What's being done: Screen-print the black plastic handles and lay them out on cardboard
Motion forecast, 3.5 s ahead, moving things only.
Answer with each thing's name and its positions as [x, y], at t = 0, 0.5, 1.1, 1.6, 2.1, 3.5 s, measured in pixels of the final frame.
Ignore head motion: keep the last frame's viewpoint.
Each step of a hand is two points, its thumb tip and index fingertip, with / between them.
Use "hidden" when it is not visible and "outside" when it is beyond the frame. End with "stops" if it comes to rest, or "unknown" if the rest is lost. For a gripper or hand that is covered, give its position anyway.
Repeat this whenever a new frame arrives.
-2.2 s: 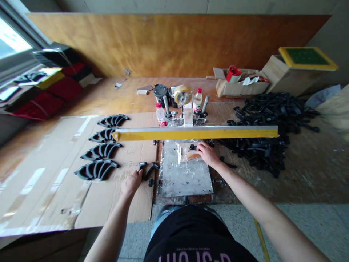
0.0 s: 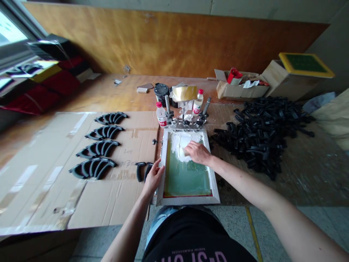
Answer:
screen-printing frame with green mesh and yellow edge: [187, 165] [188, 166] [195, 137] [196, 134] [196, 134] [188, 165]
small wooden squeegee: [187, 151] [189, 150] [191, 117] [191, 117] [191, 117] [187, 158]
black plastic handle: hidden hidden [190, 152] [131, 172] [135, 175] [135, 175]
black plastic handle: hidden hidden hidden [222, 161] [192, 153] hidden
left hand: [164, 166]/[161, 160] [165, 166]/[160, 159] [154, 136]/[159, 134] [133, 168]/[138, 180] [134, 150]/[143, 154] [165, 164]/[162, 159]
right hand: [190, 150]/[188, 152] [186, 152]/[185, 150] [196, 153]/[195, 147] [220, 164]/[218, 159] [192, 155]/[188, 153] [187, 159]/[187, 160]

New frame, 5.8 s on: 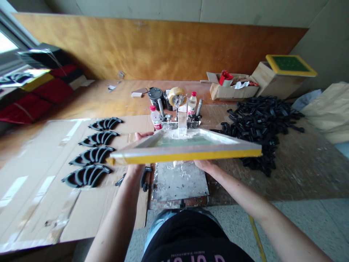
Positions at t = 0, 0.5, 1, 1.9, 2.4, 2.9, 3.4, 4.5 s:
screen-printing frame with green mesh and yellow edge: [184, 144] [183, 167] [183, 167] [183, 135] [183, 135] [183, 135] [184, 151] [183, 167]
small wooden squeegee: [182, 121] [183, 136] [180, 152] [183, 120] [183, 120] [183, 120] [183, 120] [184, 156]
black plastic handle: hidden hidden hidden [185, 154] [116, 193] [115, 192] stops
left hand: [139, 134]/[152, 136] [160, 164]/[158, 159] [160, 164]/[158, 160] [155, 144]/[159, 142] [126, 189]/[133, 192] unknown
right hand: [190, 152]/[190, 155] [183, 139]/[181, 136] [186, 154]/[183, 156] [188, 155]/[188, 150] [221, 146]/[217, 143] [209, 148]/[208, 145] [190, 153]/[190, 153] [183, 156]/[181, 156]

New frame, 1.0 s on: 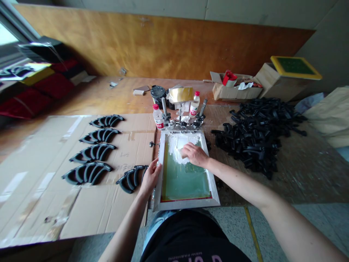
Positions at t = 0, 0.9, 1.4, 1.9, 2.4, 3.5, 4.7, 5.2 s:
screen-printing frame with green mesh and yellow edge: [185, 167] [189, 136] [189, 136] [189, 136] [189, 152] [186, 168] [202, 126] [202, 126]
small wooden squeegee: [183, 153] [186, 120] [186, 120] [186, 120] [186, 120] [187, 156] [184, 118] [184, 118]
black plastic handle: [137, 175] [137, 175] [137, 175] [137, 175] [137, 175] [137, 175] [137, 175] [124, 177]
black plastic handle: hidden [187, 154] [117, 192] [117, 190] [116, 188] [116, 188] [116, 188] [105, 196]
black plastic handle: hidden hidden hidden [211, 147] hidden hidden [140, 190] [105, 200]
left hand: [162, 164]/[160, 159] [158, 144]/[162, 142] [127, 188]/[134, 191] unknown
right hand: [188, 155]/[185, 157] [190, 155]/[190, 150] [223, 147]/[220, 145] [211, 149]/[210, 146] [192, 153]/[192, 154] [186, 156]/[183, 156] [147, 191]/[144, 186] [125, 185]/[130, 181]

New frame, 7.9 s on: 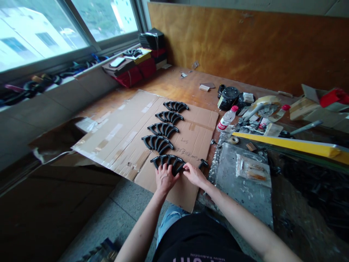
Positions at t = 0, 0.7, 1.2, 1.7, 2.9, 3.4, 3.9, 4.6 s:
screen-printing frame with green mesh and yellow edge: [294, 147] [294, 147] [294, 147] [294, 147] [294, 147] [259, 183] [244, 182] [249, 184]
small wooden squeegee: [273, 130] [273, 130] [273, 130] [273, 130] [273, 130] [273, 130] [258, 156] [259, 160]
black plastic handle: [178, 166] [181, 173] stops
black plastic handle: [172, 163] [178, 168] stops
black plastic handle: [166, 161] [175, 167] stops
black plastic handle: [160, 162] [172, 167] stops
black plastic handle: [155, 162] hidden hidden hidden [167, 170] stops
black plastic handle: hidden hidden hidden [343, 226] [259, 170] hidden hidden hidden
right hand: [185, 173]/[183, 169] [273, 187]/[268, 183] outside [335, 221]/[333, 222] [258, 175]/[252, 167] [295, 169]/[289, 164] [262, 160]/[259, 158] [264, 168]/[262, 160]

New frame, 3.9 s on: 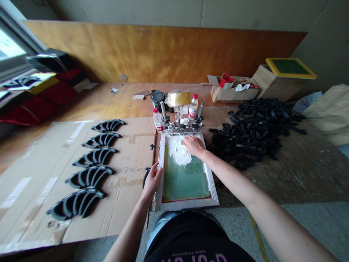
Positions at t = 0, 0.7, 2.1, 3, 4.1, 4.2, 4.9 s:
screen-printing frame with green mesh and yellow edge: [185, 169] [186, 170] [180, 136] [185, 170] [186, 170] [186, 164] [180, 138]
small wooden squeegee: [185, 143] [182, 147] [184, 121] [186, 132] [183, 131] [185, 123] [185, 123]
left hand: [162, 168]/[159, 163] [162, 167]/[158, 161] [142, 178]/[137, 187] [159, 166]/[157, 161] [152, 160]/[158, 158] [147, 151]/[156, 151] [151, 174]/[157, 182]
right hand: [186, 145]/[184, 145] [182, 152]/[179, 147] [217, 151]/[214, 148] [196, 134]/[197, 125] [187, 132]/[184, 122] [199, 125]/[198, 120] [197, 167]/[194, 168]

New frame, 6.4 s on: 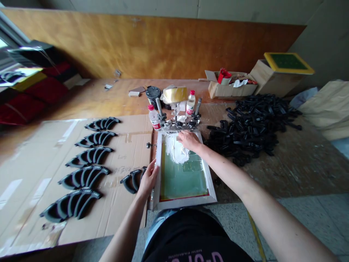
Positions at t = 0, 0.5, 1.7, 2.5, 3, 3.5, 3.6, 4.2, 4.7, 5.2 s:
screen-printing frame with green mesh and yellow edge: [183, 167] [182, 167] [174, 139] [180, 134] [183, 168] [183, 166] [182, 166] [182, 168] [179, 135] [179, 135]
small wooden squeegee: [181, 137] [180, 157] [186, 122] [186, 122] [186, 122] [183, 155] [184, 155] [182, 127] [181, 118] [181, 118]
black plastic handle: hidden hidden [144, 183] [131, 187] [122, 191] stops
black plastic handle: hidden hidden hidden [182, 153] hidden hidden hidden hidden [184, 153] [114, 203]
left hand: [159, 166]/[157, 161] [159, 166]/[156, 161] [142, 178]/[147, 181] [137, 138]/[143, 144] [149, 164]/[153, 160] [159, 169]/[156, 164] [159, 169]/[156, 164] [144, 160]/[151, 158] [159, 150]/[165, 150] [120, 198]/[127, 203]
right hand: [179, 141]/[179, 140] [183, 158]/[181, 159] [196, 158]/[191, 158] [179, 151]/[176, 147] unknown

